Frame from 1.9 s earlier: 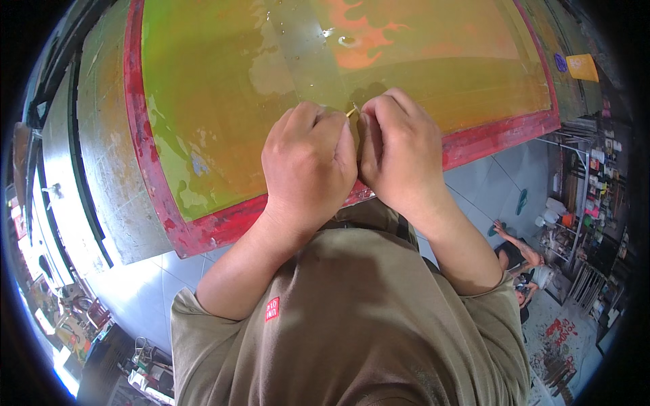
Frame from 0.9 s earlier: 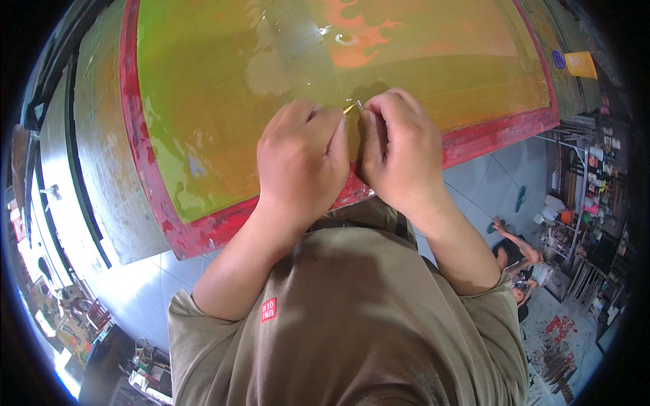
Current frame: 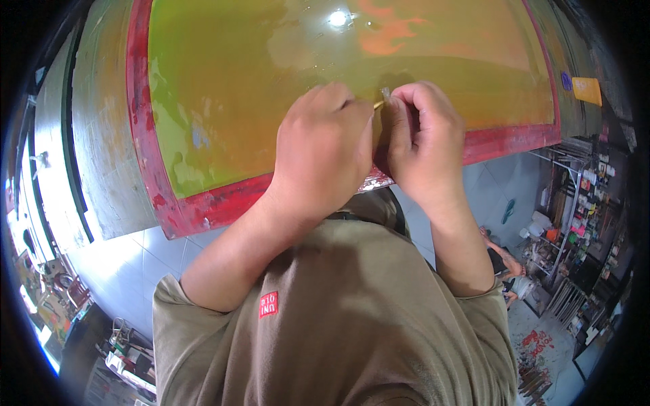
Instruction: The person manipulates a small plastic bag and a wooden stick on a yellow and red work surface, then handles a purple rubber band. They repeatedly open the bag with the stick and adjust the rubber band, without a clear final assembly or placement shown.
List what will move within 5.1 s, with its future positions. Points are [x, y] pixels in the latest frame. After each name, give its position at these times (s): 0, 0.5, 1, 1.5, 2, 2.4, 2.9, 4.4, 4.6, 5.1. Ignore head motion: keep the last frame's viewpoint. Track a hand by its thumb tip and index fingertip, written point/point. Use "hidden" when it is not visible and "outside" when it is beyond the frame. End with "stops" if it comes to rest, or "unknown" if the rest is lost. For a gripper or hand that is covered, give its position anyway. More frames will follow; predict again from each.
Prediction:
thin wooden stick: [378, 105] [357, 107] [486, 65] [538, 57] [548, 64] [548, 64] [548, 64] hidden hidden hidden
small clear plastic bag: [386, 93] [390, 101] [449, 155] [465, 145] [465, 145] [465, 145] [465, 145] [431, 143] [441, 145] [443, 141]
purple stretchy band bundle: [566, 81] [566, 81] [566, 81] [566, 81] [552, 76] [599, 84] [586, 84] [367, 102] [404, 101] [401, 111]
left hand: [361, 124]/[357, 129] [342, 121]/[347, 115] [390, 137]/[398, 124] [371, 121]/[348, 81] [455, 71]/[440, 43] [510, 87]/[500, 67] [521, 101]/[512, 85] [347, 98]/[340, 68] [379, 113]/[379, 85] [372, 117]/[375, 94]
right hand: [393, 99]/[396, 101] [400, 99]/[400, 93] [426, 135]/[421, 116] [548, 71]/[543, 69] [544, 83]/[547, 71] [596, 86]/[596, 79] [587, 86]/[585, 76] [424, 126]/[425, 120] [431, 130]/[431, 126] [429, 131]/[435, 125]

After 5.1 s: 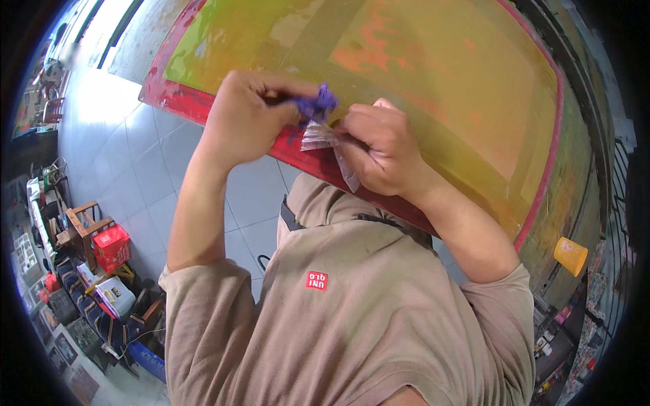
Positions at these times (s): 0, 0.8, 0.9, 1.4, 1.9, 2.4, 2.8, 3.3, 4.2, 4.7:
small clear plastic bag: [331, 144] [329, 142] [335, 147] [346, 146] [347, 148] [351, 156] [351, 156] [351, 156] [349, 170] [338, 164]
purple stretchy band bundle: [317, 105] [268, 82] [304, 116] [276, 84] [250, 85] [390, 64] hidden hidden [341, 99] [354, 103]
left hand: [301, 104]/[316, 90] [263, 106]/[282, 89] [277, 120]/[298, 105] [265, 97]/[286, 82] [266, 95]/[266, 65] [304, 106]/[276, 49] [276, 112]/[280, 81] [277, 115]/[282, 82] [295, 96]/[315, 84] [304, 113]/[330, 93]
right hand: [340, 144]/[348, 142] [340, 141]/[346, 140] [341, 140]/[347, 141] [357, 142]/[358, 143] [351, 150]/[352, 112] [386, 24]/[361, 32] outside/[351, 41] outside/[333, 53] [345, 105]/[353, 105] [348, 110]/[351, 114]

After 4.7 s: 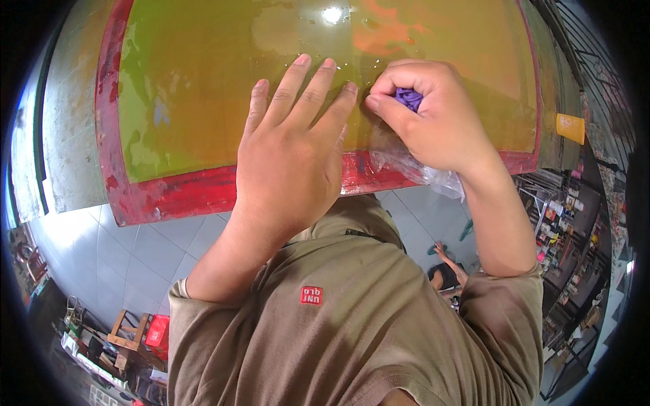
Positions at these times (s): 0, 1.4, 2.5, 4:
small clear plastic bag: [418, 171] [404, 178] [410, 178] [431, 195]
purple stretchy band bundle: [408, 98] [425, 114] [440, 140] [344, 72]
left hand: [331, 125]/[346, 88] [326, 128]/[341, 90] [338, 126]/[350, 93] [358, 128]/[362, 119]
right hand: [373, 99]/[379, 102] [383, 107]/[390, 117] [404, 121]/[408, 131] [367, 78]/[346, 51]

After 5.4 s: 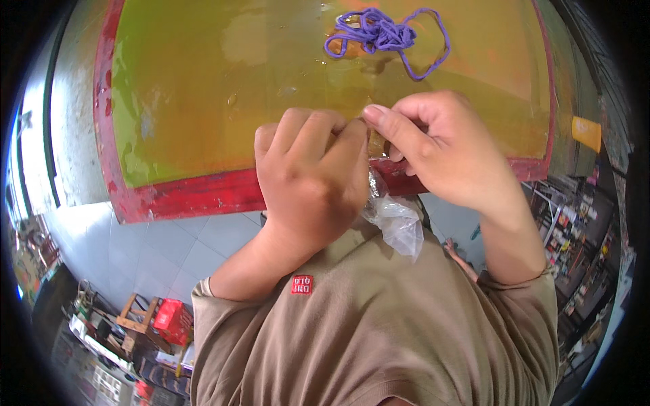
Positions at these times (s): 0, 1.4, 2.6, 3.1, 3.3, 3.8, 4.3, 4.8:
small clear plastic bag: [391, 215] [365, 188] [387, 195] [366, 185] [364, 182] [361, 183] [358, 179] [358, 175]
left hand: [354, 139]/[356, 132] [374, 235]/[346, 105] [349, 169]/[359, 159] [407, 209]/[360, 88] [404, 214]/[367, 87] [395, 229]/[356, 94] [395, 232]/[358, 97] [385, 235]/[348, 111]
right hand: [374, 114]/[391, 140] [373, 126]/[380, 146] [377, 118]/[378, 142] [385, 118]/[389, 144] [386, 121]/[389, 146] [378, 134]/[382, 149] [375, 142]/[384, 153] [370, 149]/[387, 163]

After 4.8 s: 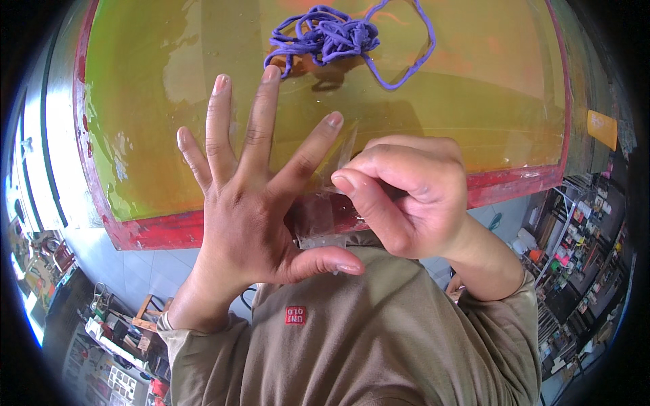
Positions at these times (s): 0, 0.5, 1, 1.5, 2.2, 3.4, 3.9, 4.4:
thin wooden stick: hidden hidden hidden hidden [579, 100] hidden [470, 46] [400, 60]
small clear plastic bag: [325, 208] [323, 205] [320, 210] [328, 199] hidden [311, 206] [362, 153] [363, 158]
purple stretchy band bundle: [335, 39] [335, 39] [335, 39] [384, 2] hidden hidden [585, 88] [585, 88]
left hand: [366, 266]/[321, 126] [366, 258]/[305, 119] [344, 242]/[267, 114] [323, 210]/[238, 187] [417, 191]/[397, 158] [327, 232]/[292, 227] [364, 153]/[328, 117] [365, 139]/[357, 123]
right hand: [338, 176]/[362, 191] [342, 180]/[352, 190] [338, 173]/[354, 188] [392, 9]/outside unknown

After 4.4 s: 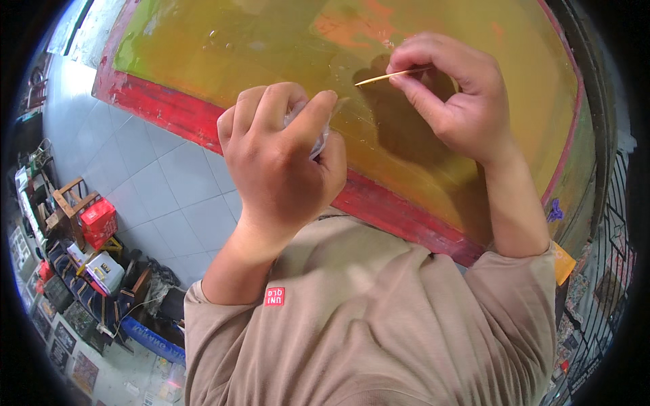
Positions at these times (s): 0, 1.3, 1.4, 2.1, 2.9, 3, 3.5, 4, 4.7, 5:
thin wooden stick: [390, 75] [348, 112] [348, 112] [361, 98] [367, 101] [372, 101] [368, 103] [312, 43] [313, 51] [312, 58]
small clear plastic bag: [317, 134] [317, 141] [317, 141] [320, 125] [324, 127] [326, 127] [327, 127] [336, 120] stops
left hand: [328, 123]/[330, 104] [305, 140]/[322, 130] [304, 142]/[322, 133] [302, 132]/[323, 121] [304, 136]/[325, 121] [306, 135]/[327, 121] [307, 136]/[326, 120] [305, 139]/[326, 125] [319, 133]/[328, 122] [316, 132]/[326, 120]
right hand: [402, 78]/[395, 67] [375, 96]/[357, 90] [375, 98]/[358, 93] [395, 81]/[364, 79] [408, 90]/[372, 85] [413, 88]/[378, 83] [405, 88]/[375, 87] [337, 36]/[332, 27] [358, 47]/[349, 32] [354, 45]/[346, 38]

